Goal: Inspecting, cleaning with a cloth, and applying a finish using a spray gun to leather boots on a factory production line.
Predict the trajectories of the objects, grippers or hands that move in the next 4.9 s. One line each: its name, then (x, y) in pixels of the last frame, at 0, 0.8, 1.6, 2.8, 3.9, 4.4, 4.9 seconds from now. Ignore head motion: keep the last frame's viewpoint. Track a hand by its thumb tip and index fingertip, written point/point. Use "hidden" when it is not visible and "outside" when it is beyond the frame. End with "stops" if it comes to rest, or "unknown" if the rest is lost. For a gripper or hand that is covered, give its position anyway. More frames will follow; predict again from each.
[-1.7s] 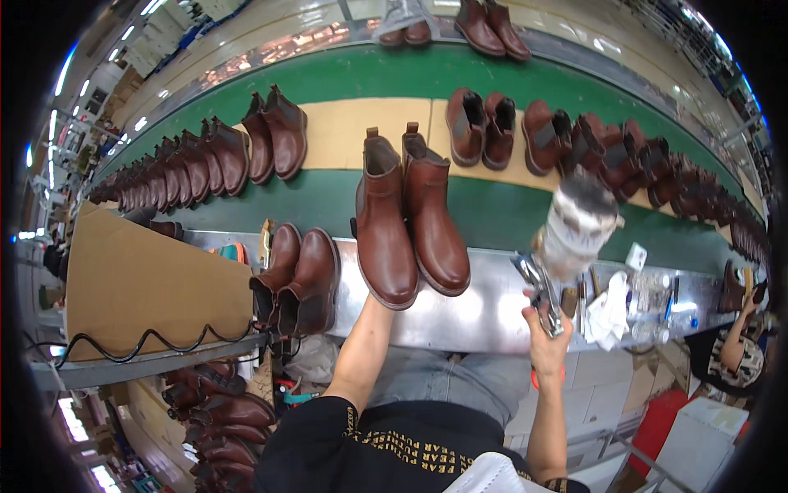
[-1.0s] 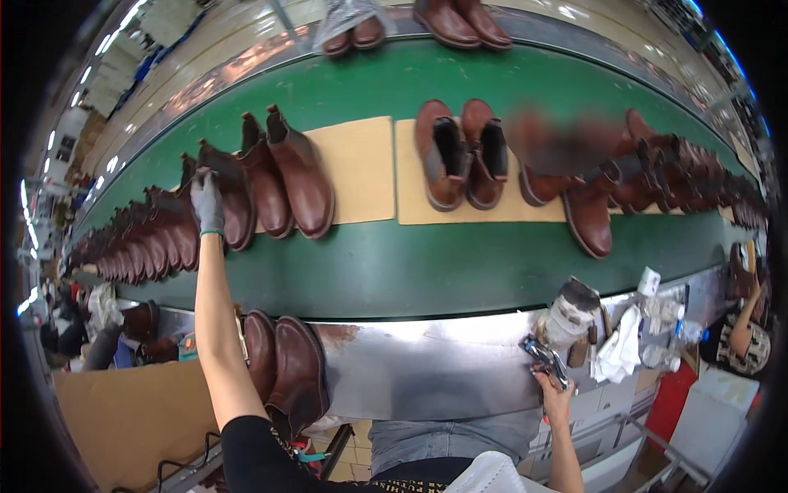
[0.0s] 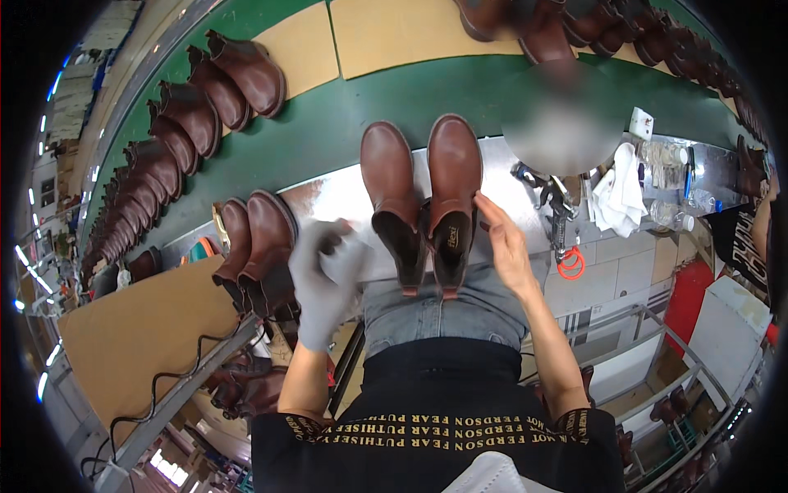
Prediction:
brown leather ankle boot: (392, 197) (402, 199) (395, 214) (399, 215) (397, 249) (425, 204) (420, 196)
brown leather ankle boot: (453, 197) (461, 195) (481, 210) (453, 211) (507, 239) (477, 202) (474, 194)
left hand: (353, 249)/(348, 228) (362, 197)/(406, 196) (372, 236)/(387, 231) (379, 210)/(337, 191) (363, 197)/(377, 157) (382, 140)/(393, 128) (418, 147)/(436, 139)
right hand: (493, 224)/(482, 199) (523, 201)/(504, 184) (504, 193)/(471, 195) (466, 193)/(487, 179) (508, 173)/(465, 165) (457, 169)/(492, 113) (549, 221)/(566, 210)

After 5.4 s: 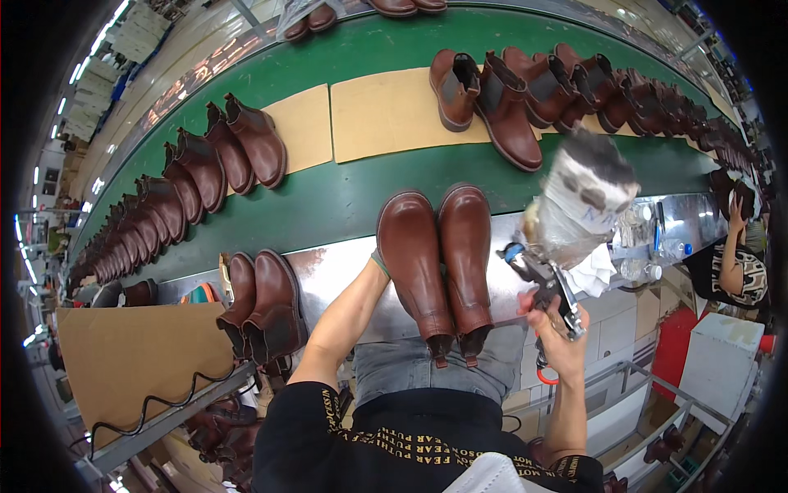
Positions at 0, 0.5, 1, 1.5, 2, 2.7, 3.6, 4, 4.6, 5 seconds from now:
brown leather ankle boot: (415, 265) (422, 263) (421, 263) (416, 259) (411, 259) (417, 255) (413, 264) (423, 264) (369, 274) (363, 278)
spray gun with wrapped cup: (557, 246) (511, 245) (497, 212) (566, 228) (569, 240) (483, 228) (518, 229) stops
small tan sponge pad: hidden hidden (545, 255) (545, 255) (545, 255) (545, 255) (545, 255) (545, 255) (536, 279) (378, 260)
left hand: (408, 208)/(424, 202) (416, 208)/(433, 202) (420, 205)/(437, 201) (420, 208)/(437, 205) (419, 208)/(435, 205) (420, 204)/(435, 201) (392, 289)/(395, 282) (387, 285)/(397, 276) (372, 314)/(376, 316) (342, 288)/(361, 274)
right hand: (528, 313)/(528, 294) (497, 318)/(506, 313) (481, 282)/(485, 263) (532, 281)/(539, 270) (536, 282)/(541, 299) (462, 293)/(473, 263) (487, 288)/(493, 274) (492, 289)/(492, 283) (540, 295)/(538, 267) (385, 271)/(390, 248)

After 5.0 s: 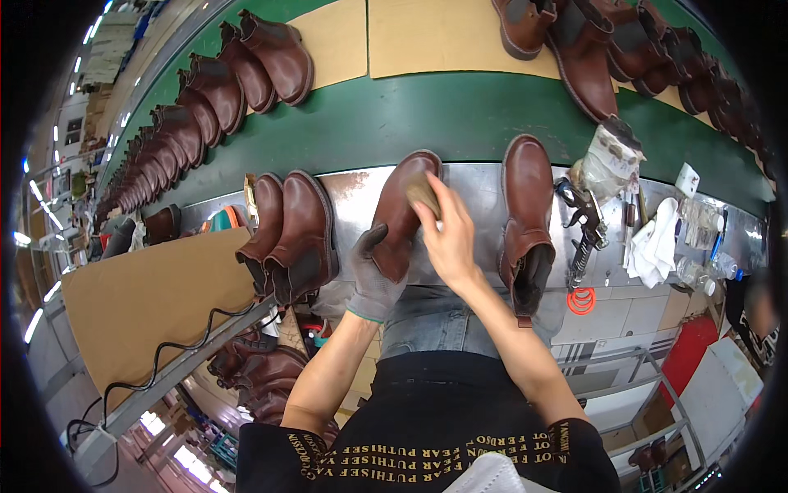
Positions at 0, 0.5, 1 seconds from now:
brown leather ankle boot: (401, 216) (402, 215) (460, 200)
small tan sponge pad: (422, 197) (412, 204) (656, 244)
left hand: (375, 227)/(400, 209) (374, 230)/(397, 209) (447, 230)/(457, 218)
right hand: (429, 211)/(438, 184) (421, 221)/(421, 189) (654, 251)/(664, 243)

